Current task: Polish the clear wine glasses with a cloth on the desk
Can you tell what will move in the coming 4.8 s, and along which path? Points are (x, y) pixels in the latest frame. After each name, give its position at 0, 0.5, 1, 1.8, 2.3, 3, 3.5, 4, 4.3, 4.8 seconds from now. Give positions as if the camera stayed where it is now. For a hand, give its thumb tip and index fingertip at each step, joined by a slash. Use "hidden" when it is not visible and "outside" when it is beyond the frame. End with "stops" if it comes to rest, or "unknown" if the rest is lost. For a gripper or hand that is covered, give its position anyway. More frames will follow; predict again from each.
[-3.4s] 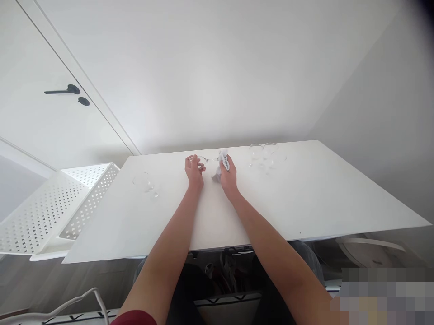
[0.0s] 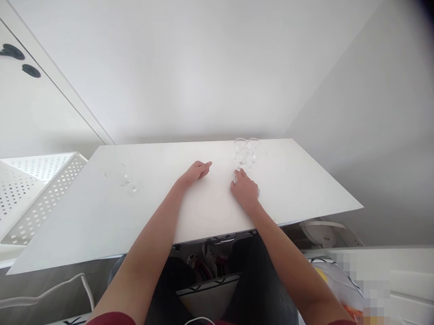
clear wine glass: (122, 179) (122, 179) (122, 179) (173, 138) (174, 148) (178, 148) (173, 148) (179, 149) (185, 149) (187, 150)
light gray cloth: (236, 181) (232, 186) (206, 196) (184, 163) (197, 164) (194, 158) (205, 154) (195, 151) stops
left hand: (212, 163)/(198, 172) (213, 167)/(197, 174) (174, 146)/(176, 163) (172, 149)/(180, 147) (166, 146)/(176, 145) (168, 145)/(178, 144) (168, 146)/(175, 143) (181, 146)/(183, 144) (183, 146)/(189, 144) (182, 146)/(188, 146)
right hand: (235, 181)/(236, 171) (231, 185)/(231, 185) (201, 194)/(196, 185) (180, 146)/(181, 148) (208, 147)/(201, 145) (204, 146)/(196, 148) (216, 145)/(211, 153) (194, 156)/(202, 146) (190, 163)/(196, 140) (195, 166)/(193, 143)

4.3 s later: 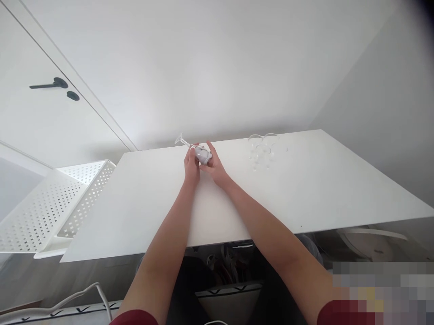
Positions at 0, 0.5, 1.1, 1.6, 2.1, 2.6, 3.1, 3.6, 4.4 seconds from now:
clear wine glass: (195, 151) (197, 152) (191, 157) (193, 158) (189, 160) (188, 161) (188, 161) (190, 160) (192, 160)
light gray cloth: (203, 154) (204, 155) (200, 159) (203, 158) (199, 163) (198, 163) (199, 162) (204, 161) (205, 161)
left hand: (194, 148)/(200, 146) (193, 148)/(199, 148) (185, 147)/(195, 151) (192, 148)/(194, 153) (181, 149)/(188, 156) (178, 151)/(185, 157) (180, 149)/(187, 157) stops
right hand: (201, 165)/(207, 141) (207, 167)/(204, 144) (207, 169)/(199, 151) (203, 157)/(201, 148) (206, 152)/(197, 152) (201, 159)/(196, 151) (201, 161)/(199, 148) (207, 154)/(205, 147) (207, 154)/(205, 151)

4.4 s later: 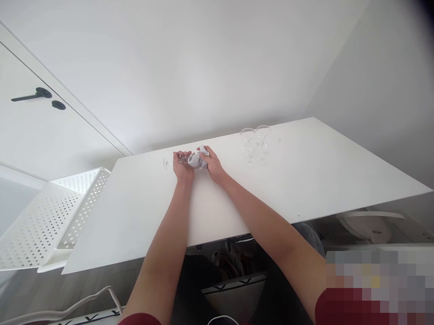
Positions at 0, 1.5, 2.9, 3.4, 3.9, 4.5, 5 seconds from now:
clear wine glass: (184, 160) (201, 155) (202, 150) (201, 151) (203, 149) (209, 155) (211, 159)
light gray cloth: (197, 160) (211, 153) (205, 148) (203, 146) (203, 145) (207, 151) (211, 156)
left hand: (174, 151)/(181, 155) (207, 162)/(201, 145) (200, 151)/(205, 163) (196, 149)/(201, 163) (206, 159)/(205, 165) (207, 158)/(203, 169) (210, 162)/(204, 173)
right hand: (199, 152)/(197, 150) (215, 142)/(214, 145) (213, 139)/(203, 156) (208, 141)/(201, 152) (200, 149)/(207, 135) (206, 146)/(208, 143) (211, 146)/(207, 145)

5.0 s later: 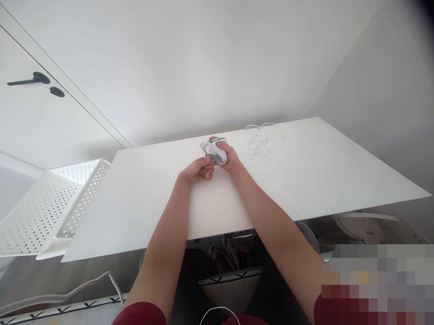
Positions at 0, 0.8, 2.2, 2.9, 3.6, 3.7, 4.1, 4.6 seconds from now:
clear wine glass: (214, 154) (209, 153) (208, 141) (197, 148) (188, 150) stops
light gray cloth: (214, 151) (210, 148) (201, 148) (198, 157) (208, 151) (215, 144) (200, 164) (198, 159)
left hand: (213, 157)/(206, 168) (206, 153)/(202, 167) (207, 152)/(205, 153) (195, 144)/(200, 140) (175, 140)/(183, 140) (172, 140)/(182, 140) (178, 140)/(183, 143) (186, 140)/(186, 141)
right hand: (215, 141)/(210, 140) (219, 136)/(213, 137) (205, 142)/(203, 141) (193, 153)/(195, 158) (209, 142)/(213, 144) (210, 142)/(215, 142) (198, 148)/(199, 155) (192, 159)/(196, 158)

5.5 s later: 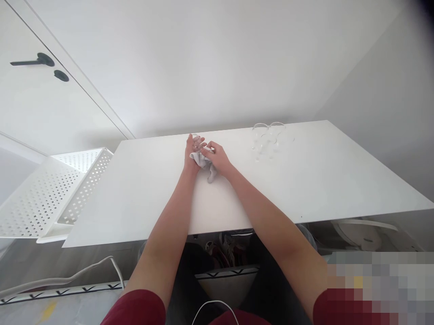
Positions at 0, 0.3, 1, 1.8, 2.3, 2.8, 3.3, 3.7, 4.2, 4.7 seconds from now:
light gray cloth: (204, 163) (205, 167) (209, 163) (203, 160) (201, 158) (198, 157) (209, 147) (210, 149) (210, 153) (210, 158)
left hand: (191, 133)/(199, 137) (193, 134)/(199, 138) (188, 133)/(198, 137) (185, 134)/(192, 138) (186, 134)/(194, 138) (183, 134)/(190, 137) (195, 137)/(191, 132) (197, 138)/(191, 135) (202, 140)/(193, 136) (189, 137)/(187, 136)
right hand: (201, 150)/(208, 152) (199, 150)/(203, 152) (209, 144)/(210, 149) (196, 151)/(208, 154) (195, 154)/(203, 156) (196, 153)/(204, 154) (209, 143)/(208, 142) (211, 141)/(210, 143) (211, 140)/(210, 140) (209, 141)/(210, 146)

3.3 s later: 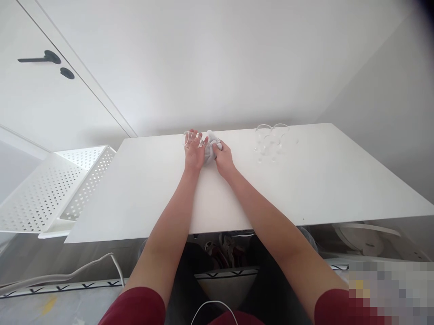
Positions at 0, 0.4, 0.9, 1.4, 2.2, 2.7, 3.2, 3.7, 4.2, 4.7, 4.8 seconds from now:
clear wine glass: (194, 141) (195, 141) (198, 143) (193, 142) (193, 144) (193, 144) (192, 145) (195, 145) (207, 144) (224, 158) (240, 163)
light gray cloth: (212, 147) (212, 149) (212, 153) (212, 158) (210, 162) (208, 162) (206, 162) (206, 154) (211, 156) (224, 169) (239, 176)
left hand: (198, 137)/(194, 132) (200, 137)/(194, 135) (205, 140)/(195, 136) (192, 137)/(190, 135) (188, 136)/(191, 135) (181, 135)/(191, 136) (180, 135)/(193, 136) (191, 133)/(196, 136) (212, 143)/(210, 134) (186, 133)/(199, 136) (188, 133)/(200, 137)
right hand: (212, 143)/(211, 142) (213, 141)/(212, 143) (213, 140)/(212, 140) (212, 140)/(212, 146) (208, 145)/(210, 151) unknown

